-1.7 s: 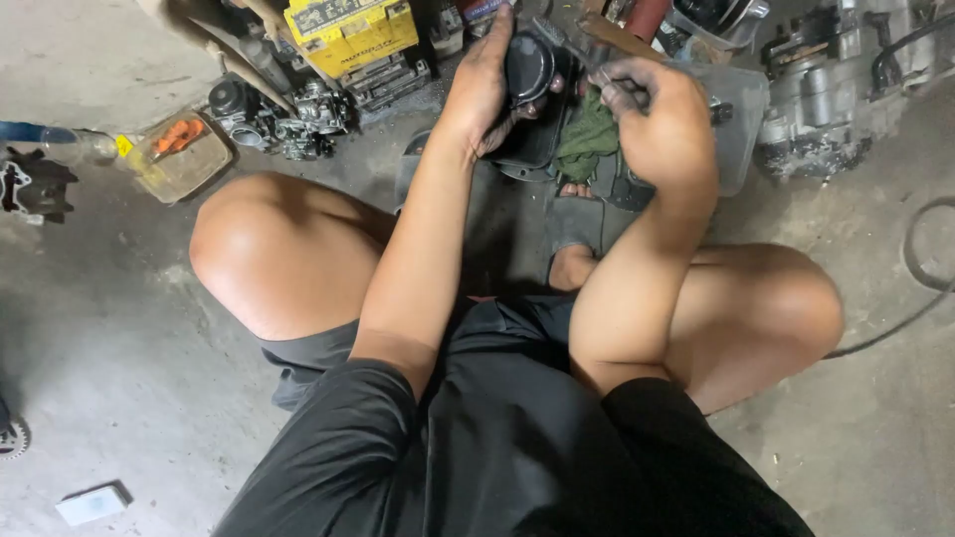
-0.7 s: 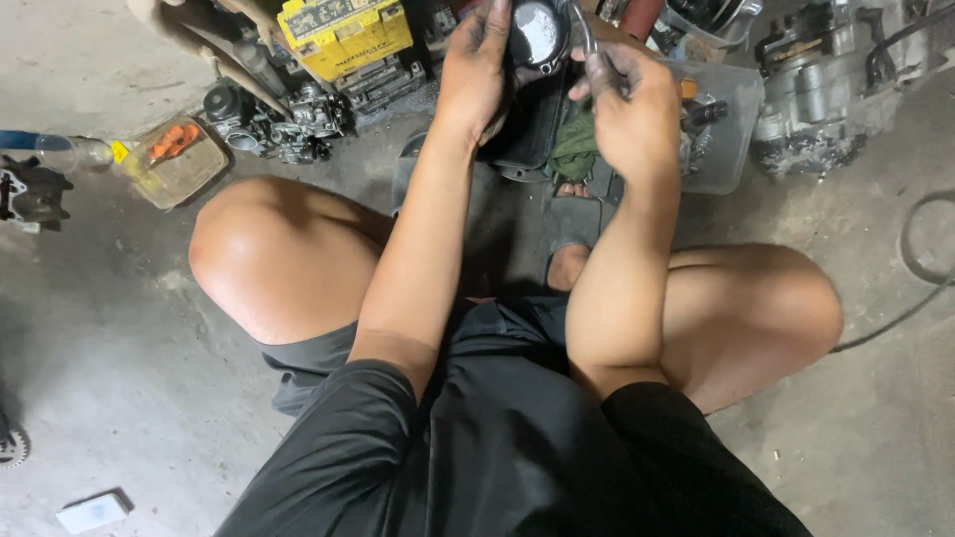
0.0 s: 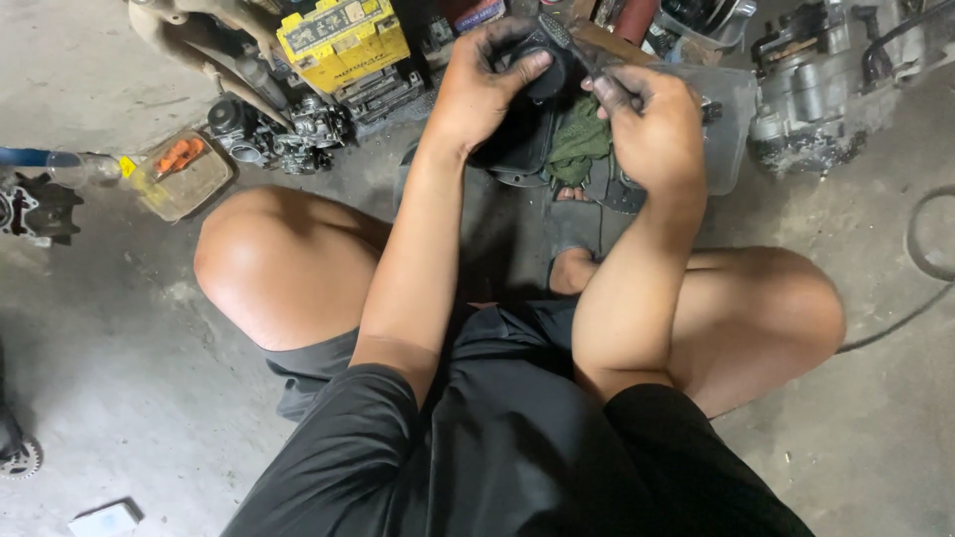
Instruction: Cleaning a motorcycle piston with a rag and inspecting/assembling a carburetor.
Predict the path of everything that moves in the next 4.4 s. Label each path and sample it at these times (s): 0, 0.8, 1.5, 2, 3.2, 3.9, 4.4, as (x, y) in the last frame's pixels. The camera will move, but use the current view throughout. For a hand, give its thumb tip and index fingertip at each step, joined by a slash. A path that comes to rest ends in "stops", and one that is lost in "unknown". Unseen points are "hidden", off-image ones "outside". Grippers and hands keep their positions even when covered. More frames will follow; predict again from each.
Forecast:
round black carburetor cap: (534, 69) (530, 54) (535, 41) (530, 30) (522, 28) (515, 37) (519, 43)
left hand: (545, 63)/(541, 29) (526, 54)/(516, 13) (543, 67)/(519, 38) (544, 56)/(530, 16) (514, 42)/outside (519, 48)/outside (536, 63)/(518, 22)
right hand: (606, 89)/(594, 83) (611, 92)/(600, 89) (614, 85)/(600, 91) (608, 79)/(593, 85) (606, 86)/(594, 86) (597, 94)/(585, 88) (589, 88)/(572, 93)

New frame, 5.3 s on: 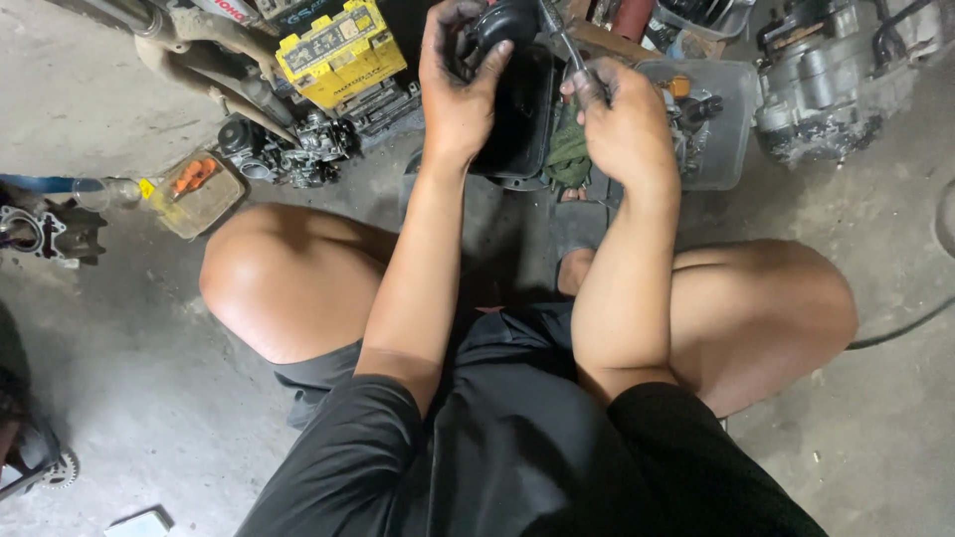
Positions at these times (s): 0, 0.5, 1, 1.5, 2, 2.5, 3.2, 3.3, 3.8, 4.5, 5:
round black carburetor cap: (504, 25) (500, 29) (490, 25) (495, 28) (530, 65) (480, 40) (477, 45) (475, 44) (472, 38) (482, 44) (489, 42)
green-handled toothbrush: (579, 63) (562, 66) (572, 63) (582, 46) (573, 46) (570, 96) (531, 122) (530, 122) (562, 82) (557, 73) (560, 66)
left hand: (509, 50)/(480, 12) (505, 49)/(470, 14) (488, 43)/(459, 10) (487, 43)/(463, 4) (534, 66)/(536, 41) (423, 23)/(475, 24) (421, 24)/(474, 35) (420, 24)/(474, 30) (419, 21)/(467, 11) (455, 28)/(470, 27) (444, 26)/(472, 24)
right hand: (584, 85)/(568, 93) (568, 83)/(555, 86) (580, 85)/(575, 79) (588, 71)/(577, 77) (571, 64)/(564, 57) (582, 109)/(584, 98) (543, 129)/(545, 123) (545, 130)/(544, 125) (574, 97)/(575, 93) (571, 92)/(574, 85) (574, 88)/(575, 80)

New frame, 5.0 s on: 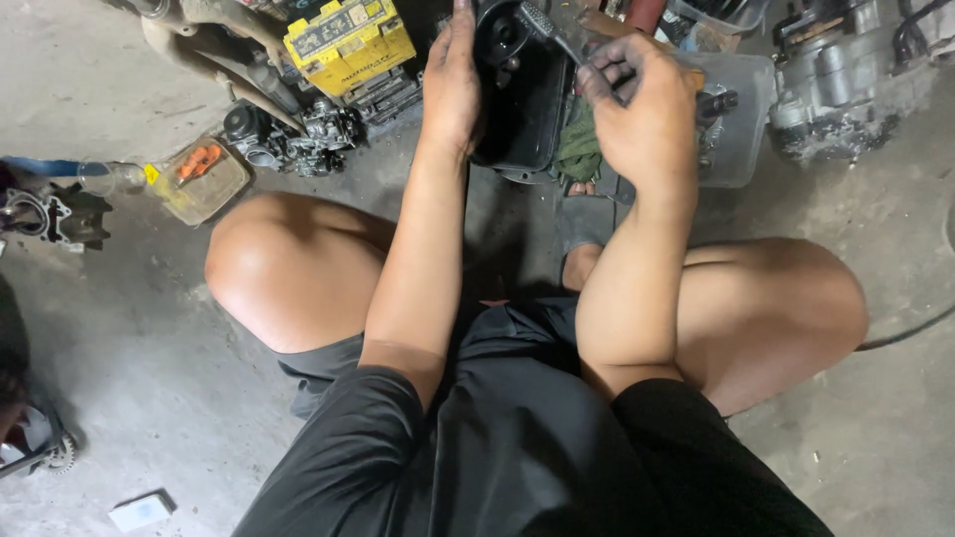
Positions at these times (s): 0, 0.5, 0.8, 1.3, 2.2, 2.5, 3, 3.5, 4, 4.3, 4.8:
round black carburetor cap: (503, 31) (506, 26) (511, 33) (508, 22) (524, 39) (503, 38) (525, 53) (527, 40) (523, 42) (527, 57) (524, 57)
green-handled toothbrush: (576, 57) (568, 89) (579, 67) (550, 83) (597, 85) (606, 73) (592, 67) (569, 90) (583, 72) stops
left hand: (458, 13)/(486, 12) (452, 15)/(486, 18) (458, 14)/(503, 18) (460, 16)/(480, 8) (540, 56)/(528, 6) (520, 38)/(515, 5) (485, 25)/(524, 28) (489, 33)/(505, 22) (497, 32)/(511, 15) (486, 29)/(513, 32) (483, 25)/(523, 43)
right hand: (590, 80)/(591, 72) (574, 103)/(579, 90) (589, 89)/(598, 75) (560, 101)/(566, 77) (611, 99)/(616, 86) (618, 92)/(631, 86) (595, 87)/(605, 71) (578, 107)/(581, 90) (600, 94)/(605, 75) (600, 90)/(608, 69) (600, 86)/(606, 67)

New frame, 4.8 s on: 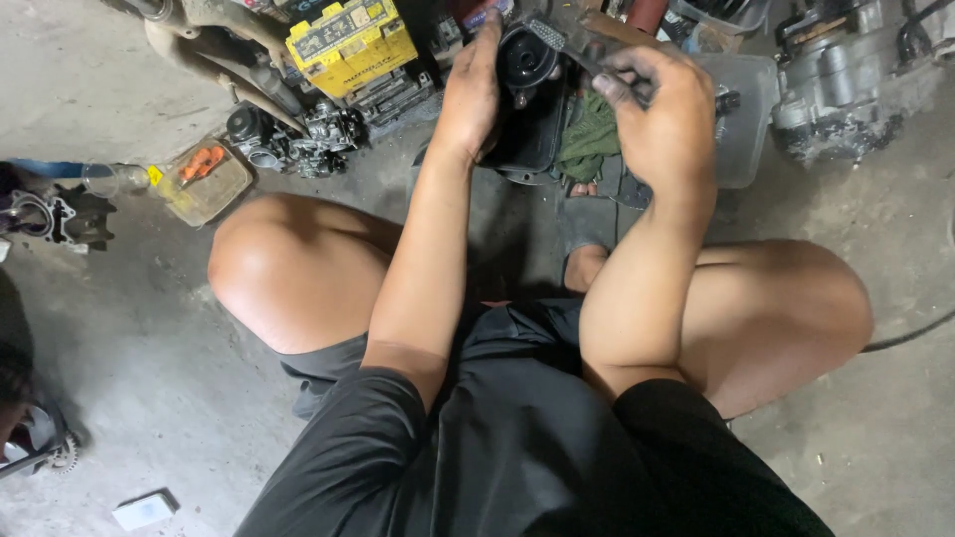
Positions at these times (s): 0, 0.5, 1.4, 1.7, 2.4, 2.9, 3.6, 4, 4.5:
round black carburetor cap: (527, 57) (514, 33) (524, 38) (529, 47) (520, 49) (524, 48) (577, 78) (608, 104) (591, 44)
green-handled toothbrush: (592, 66) (568, 98) (552, 138) (530, 153) (515, 184) stops
green rag: (591, 137) (591, 137) (591, 137) (591, 137) (591, 137) (600, 141) (675, 100) (725, 81) hidden
left hand: (486, 24)/(526, 42) (460, 17)/(505, 19) (545, 53)/(512, 8) (553, 61)/(512, 13) (545, 57)/(512, 21) (549, 54)/(515, 19) (566, 59)/(585, 27) (592, 78)/(605, 54) (566, 14)/outside
right hand: (604, 86)/(609, 67) (582, 115)/(581, 97) (548, 141)/(563, 145) (528, 127)/(545, 113) (574, 106)/(590, 112) (606, 119)/(608, 112) (725, 36)/(728, 39) (726, 22)/(739, 12) (662, 58)/(670, 55)

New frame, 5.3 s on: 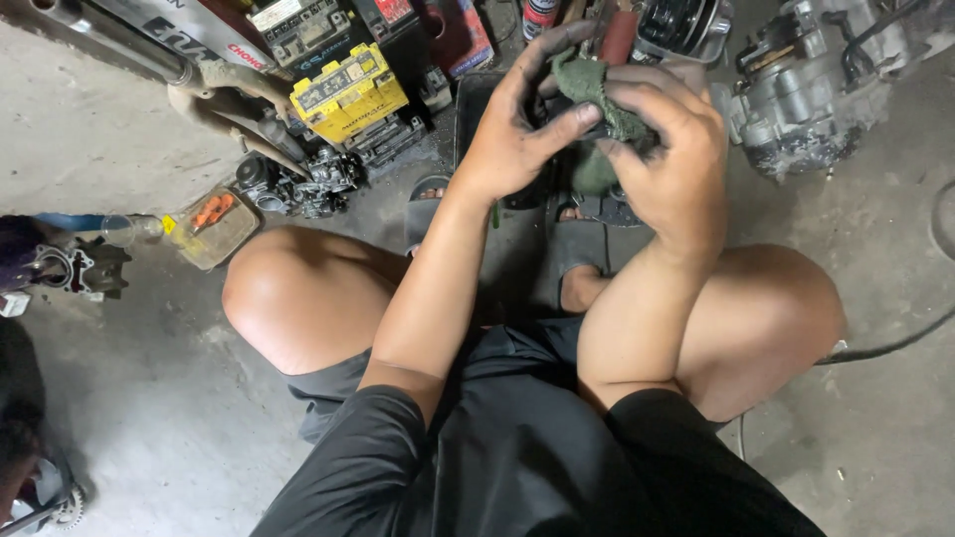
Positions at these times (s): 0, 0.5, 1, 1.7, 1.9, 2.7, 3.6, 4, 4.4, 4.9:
round black carburetor cap: (575, 113) (598, 97) (592, 90) (569, 82) (573, 83) (618, 72) (588, 90) (585, 85) (595, 88) (596, 76)
green rag: (600, 112) (609, 101) (589, 108) (563, 101) (575, 100) (591, 95) (584, 115) (580, 116) (588, 86) (605, 86)
left hand: (596, 120)/(583, 32) (592, 84)/(593, 58) (580, 104)/(593, 65) (555, 90)/(535, 56) (577, 110)/(561, 42) (558, 107)/(531, 93) (554, 88)/(563, 48) (555, 97)/(558, 53) (567, 97)/(570, 59) (576, 79)/(579, 35)
right hand: (603, 151)/(605, 92) (616, 115)/(617, 57) (592, 91)/(609, 41) (581, 94)/(591, 38) (595, 100)/(603, 48) (625, 83)/(652, 39) (580, 100)/(593, 55) (592, 89)/(598, 42) (587, 109)/(605, 40) (595, 82)/(609, 34)

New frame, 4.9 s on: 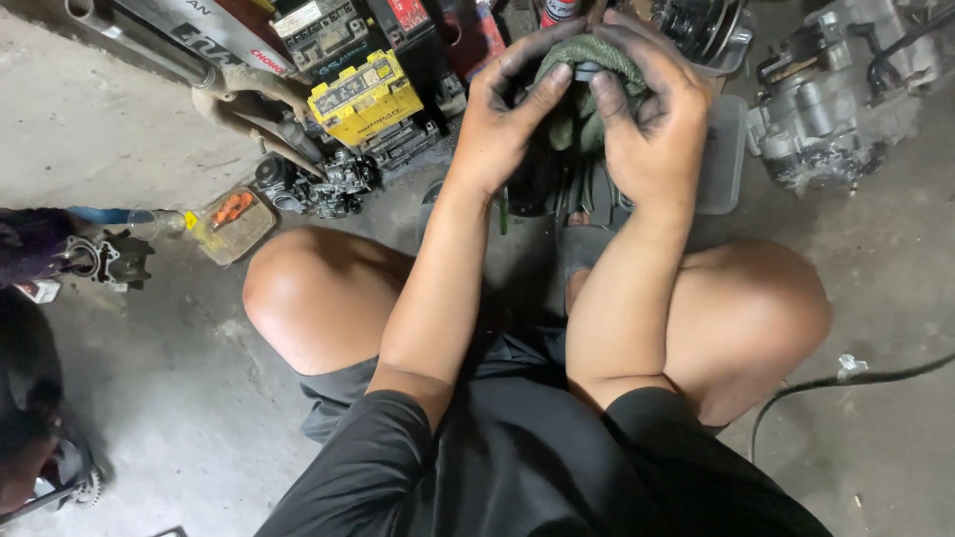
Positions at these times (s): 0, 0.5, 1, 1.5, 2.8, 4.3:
round black carburetor cap: (588, 73) (597, 60) (591, 61) (620, 43) (600, 42) (660, 60)
green rag: (585, 78) (607, 56) (595, 59) (617, 27) (573, 42) (604, 76)
left hand: (569, 75)/(572, 32) (579, 61)/(591, 12) (559, 51)/(573, 25) (585, 44)/(586, 9) (554, 30)/(557, 11) (606, 78)/(604, 43)
right hand: (585, 77)/(599, 32) (605, 71)/(623, 26) (596, 74)/(610, 26) (639, 48)/outside (591, 69)/(619, 26) (686, 71)/(698, 43)

